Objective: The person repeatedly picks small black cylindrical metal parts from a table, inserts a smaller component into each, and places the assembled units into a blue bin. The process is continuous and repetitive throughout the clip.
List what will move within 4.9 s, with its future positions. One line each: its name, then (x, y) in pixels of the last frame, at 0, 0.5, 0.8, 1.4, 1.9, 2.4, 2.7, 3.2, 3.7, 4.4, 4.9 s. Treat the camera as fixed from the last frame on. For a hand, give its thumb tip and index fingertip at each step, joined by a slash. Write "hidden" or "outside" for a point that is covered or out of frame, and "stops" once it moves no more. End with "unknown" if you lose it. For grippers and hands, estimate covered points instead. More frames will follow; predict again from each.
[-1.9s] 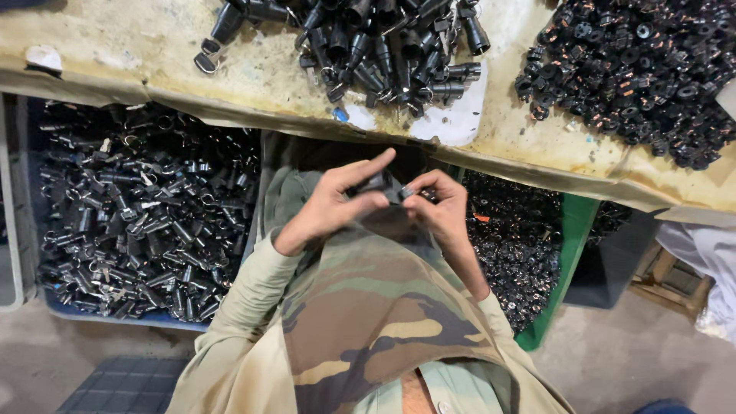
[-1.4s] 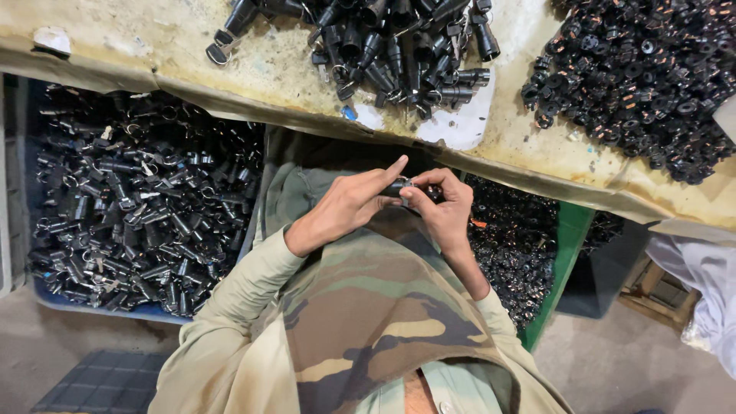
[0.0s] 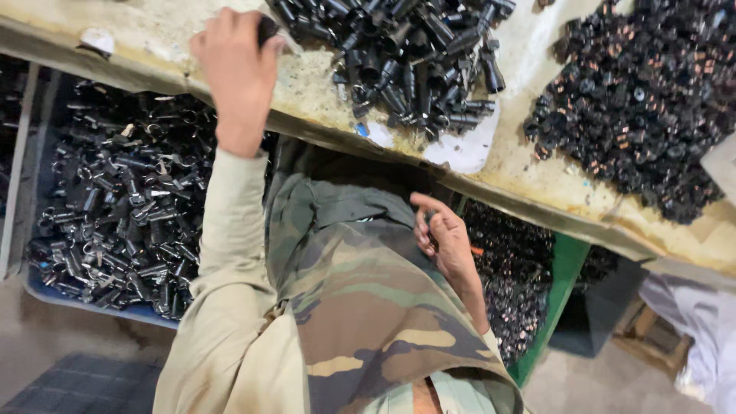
black lock cylinder: (267, 30) (390, 213) (395, 215) (388, 231) hidden hidden hidden hidden hidden hidden hidden
black lock cylinder: hidden hidden hidden hidden hidden (314, 65) (347, 132) (396, 212) (374, 198) (387, 211) (383, 217)
small black switch insert: (428, 216) (413, 216) (413, 214) hidden hidden hidden hidden hidden hidden hidden hidden
small black switch insert: hidden hidden hidden hidden hidden (424, 230) (411, 219) (424, 213) (437, 206) (421, 203) hidden
left hand: (284, 42)/(261, 19) (394, 239)/(403, 207) (392, 234)/(408, 194) (386, 244)/(401, 205) (267, 159)/(250, 145) (312, 75)/(304, 47) (334, 141)/(335, 119) (391, 225)/(415, 182) (380, 213)/(389, 179) (388, 225)/(398, 179) (379, 234)/(388, 190)
right hand: (439, 216)/(418, 204) (415, 227)/(413, 211) (407, 224)/(422, 211) (401, 236)/(402, 230) (437, 205)/(413, 209) (426, 229)/(417, 215) (412, 227)/(408, 211) (453, 196)/(454, 192) (453, 194)/(433, 189) (416, 205)/(422, 194) (395, 216)/(396, 210)

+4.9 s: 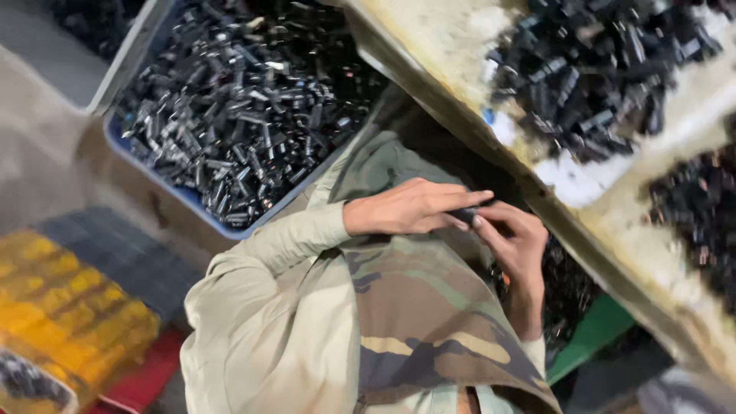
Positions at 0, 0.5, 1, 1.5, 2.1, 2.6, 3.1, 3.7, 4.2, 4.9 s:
black lock cylinder: (618, 148) (618, 148) (618, 148) (618, 148) (618, 148) (618, 148) (623, 148) (599, 152) (484, 217) (457, 222)
handful of small black switch inserts: hidden hidden hidden hidden hidden (554, 269) (518, 271) (512, 258) (523, 241) (490, 241)
left hand: (454, 228)/(490, 190) (330, 113)/(322, 116) (323, 111)/(311, 98) (358, 110)/(367, 100) (408, 91)/(416, 78) outside (592, 172)/(626, 159) (606, 177)/(639, 157) (477, 232)/(525, 197) (457, 230)/(496, 200)
right hand: (473, 217)/(476, 212) (544, 255)/(552, 252) (535, 227)/(569, 249) (541, 223)/(549, 230) (602, 226)/(589, 207) (589, 259)/(593, 245) (546, 267)/(527, 257) (534, 255)/(521, 238) (499, 223)/(508, 221) (467, 231)/(467, 229)

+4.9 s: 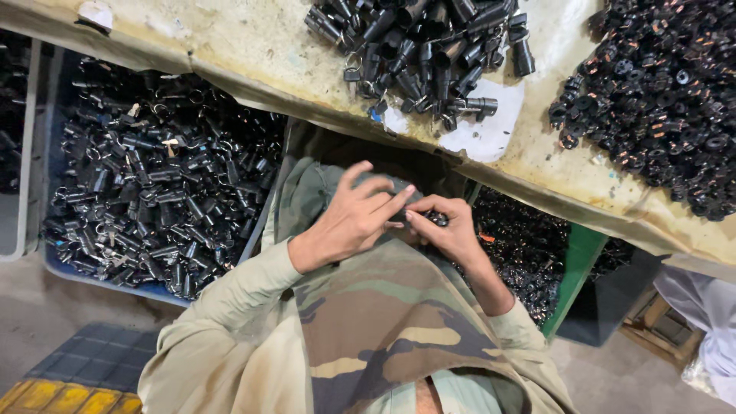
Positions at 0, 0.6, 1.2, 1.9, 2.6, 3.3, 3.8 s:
black lock cylinder: (324, 25) (324, 25) (320, 47) (389, 188) (393, 172) (422, 176) (402, 191)
handful of small black switch inserts: (435, 217) (437, 222) (443, 226) (455, 229) (456, 224) (466, 175) (445, 184)
left hand: (394, 224)/(411, 187) (271, 115)/(259, 98) (338, 65)/(321, 34) (397, 209)/(404, 181) (398, 184)/(400, 160) (416, 193)/(433, 155) (400, 206)/(411, 172)
right hand: (411, 218)/(411, 215) (445, 193)/(429, 197) (451, 210)/(438, 205) (470, 216)/(450, 205) (478, 205)/(458, 196) (444, 164)/(447, 162) (419, 180)/(418, 178)

